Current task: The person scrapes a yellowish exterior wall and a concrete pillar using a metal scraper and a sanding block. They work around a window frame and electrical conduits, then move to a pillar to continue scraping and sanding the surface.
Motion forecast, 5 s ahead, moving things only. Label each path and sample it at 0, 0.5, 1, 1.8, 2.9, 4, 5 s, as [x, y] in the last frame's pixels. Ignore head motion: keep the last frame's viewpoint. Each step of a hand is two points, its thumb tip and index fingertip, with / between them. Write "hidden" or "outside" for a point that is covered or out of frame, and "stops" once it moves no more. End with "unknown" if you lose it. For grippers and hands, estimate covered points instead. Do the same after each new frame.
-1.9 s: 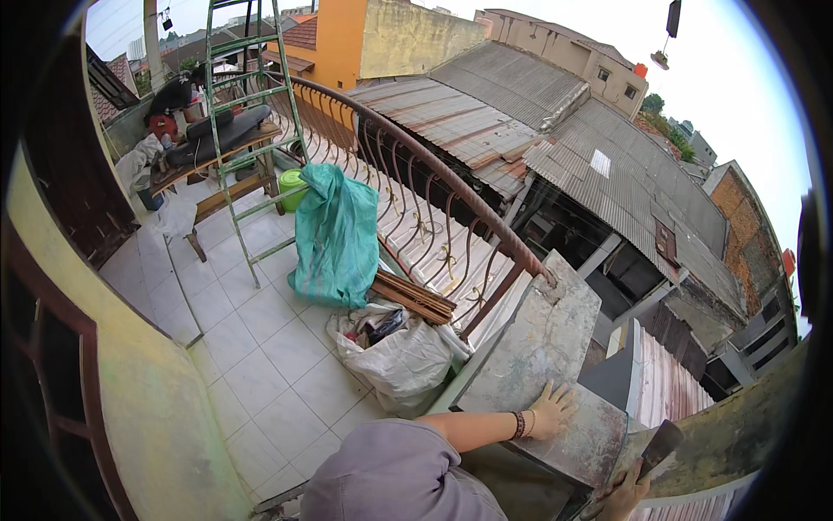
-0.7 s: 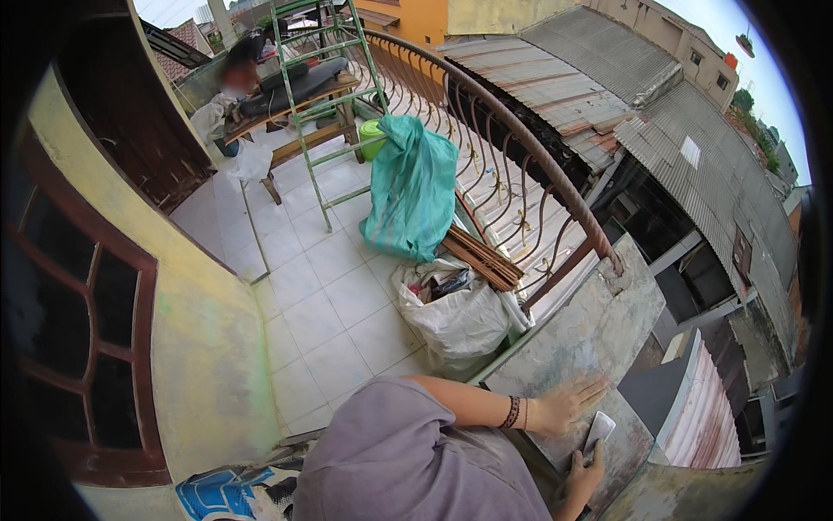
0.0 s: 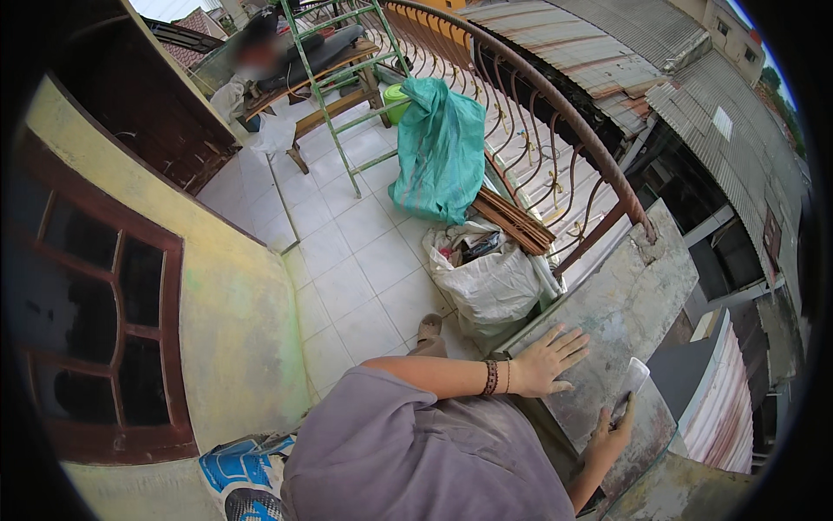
metal scraper with a pale handle: [626, 391] [593, 358] [384, 201] [322, 134] [262, 116] [232, 102] [213, 124]
left hand: [569, 387]/[587, 347] [505, 336]/[519, 305] [333, 246]/[325, 232] [282, 167]/[277, 172] [245, 131]/[247, 138] [237, 98]/[237, 102] [220, 114]/[221, 121]
right hand: [604, 413]/[632, 393] [567, 386]/[594, 365] [388, 231]/[391, 205] [332, 141]/[326, 135] [264, 116]/[267, 114] [224, 101]/[232, 102] [203, 129]/[209, 131]

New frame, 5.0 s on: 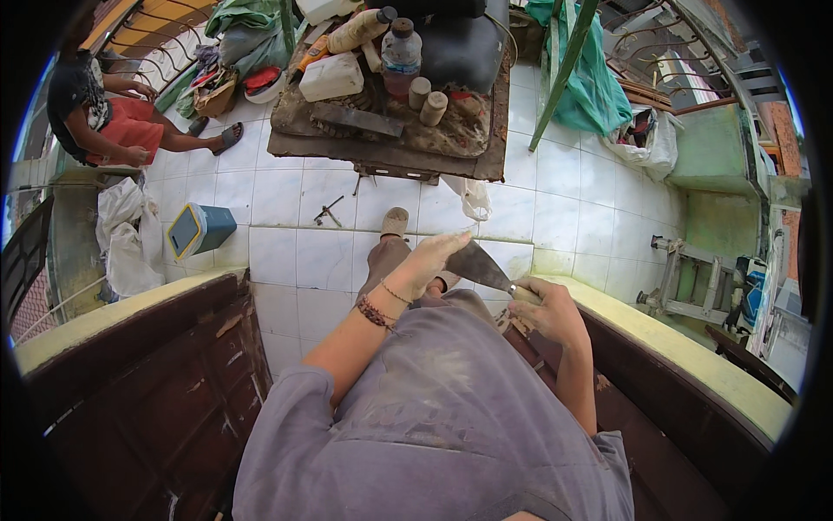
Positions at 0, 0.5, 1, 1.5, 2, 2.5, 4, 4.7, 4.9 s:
metal scraper with a pale handle: [488, 271] [462, 246] [469, 255] [494, 265] [478, 266] [526, 270] [580, 219] [600, 218] [599, 243]
left hand: [468, 235]/[475, 244] [447, 206]/[452, 222] [478, 217]/[469, 224] [481, 226]/[469, 223] [502, 228]/[480, 212] [545, 227]/[515, 217] [589, 185]/[567, 196] [606, 189]/[589, 185] [481, 33]/[488, 19]
right hand: [513, 305]/[517, 287] [477, 288]/[487, 274] [470, 289]/[479, 279] [491, 302]/[503, 291] [470, 308]/[487, 284] [531, 312]/[544, 290] [593, 235]/[590, 248] [610, 245]/[609, 260] [610, 260]/[608, 276]

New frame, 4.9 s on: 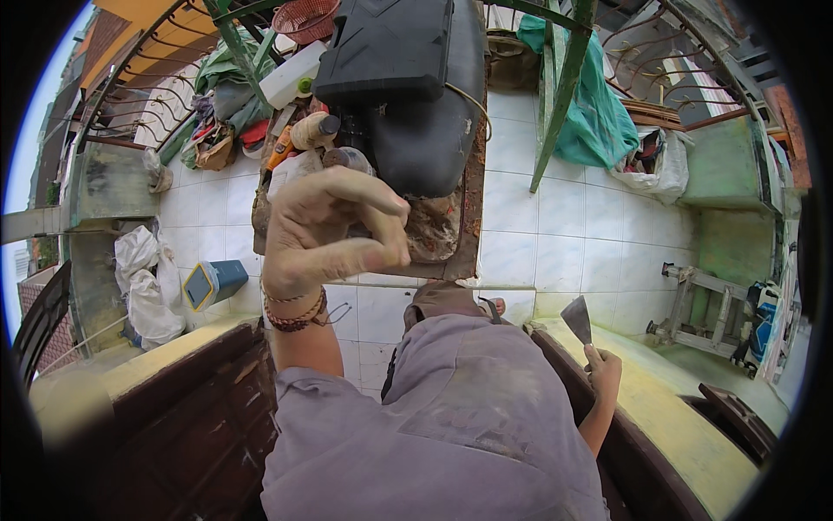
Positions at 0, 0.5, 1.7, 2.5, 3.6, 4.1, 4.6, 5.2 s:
metal scraper with a pale handle: [581, 326] [586, 320] [583, 307] [573, 293] [575, 307] [573, 321] [580, 305] [587, 281]
dirty beige plastic bottle with a dark cap: [312, 130] [311, 123] outside outside [266, 109] [324, 106] [311, 125] [311, 125]
left hand: [370, 254]/[389, 209] [321, 142]/[319, 106] [174, 28]/[189, 18] [169, 2]/outside [284, 88]/[250, 83] [338, 123]/[321, 86] [304, 153]/[281, 130] [494, 217]/[475, 223]
right hand: [588, 345]/[587, 358] [594, 342]/[593, 354] [589, 329]/[588, 336] [579, 315]/[578, 321] [581, 325]/[580, 336] [578, 340]/[578, 348] [589, 323]/[589, 328] [601, 308]/[599, 307]

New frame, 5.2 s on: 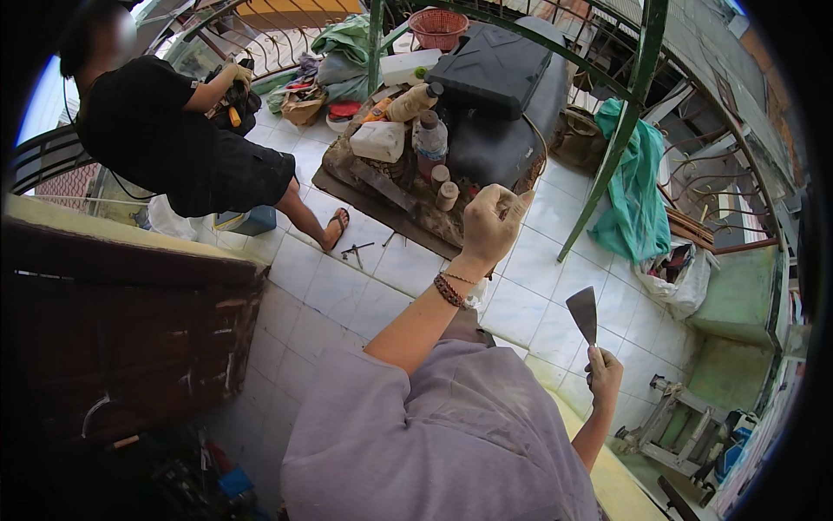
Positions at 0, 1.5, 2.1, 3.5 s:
metal scraper with a pale handle: [586, 320] [619, 299] [629, 280] [679, 321]
left hand: [530, 198]/[513, 205] [638, 270]/[615, 260] [618, 242]/[597, 234] [694, 307]/[679, 285]
right hand: [592, 347]/[589, 351] [622, 322]/[622, 327] [636, 310]/[636, 315] [672, 346]/[674, 347]

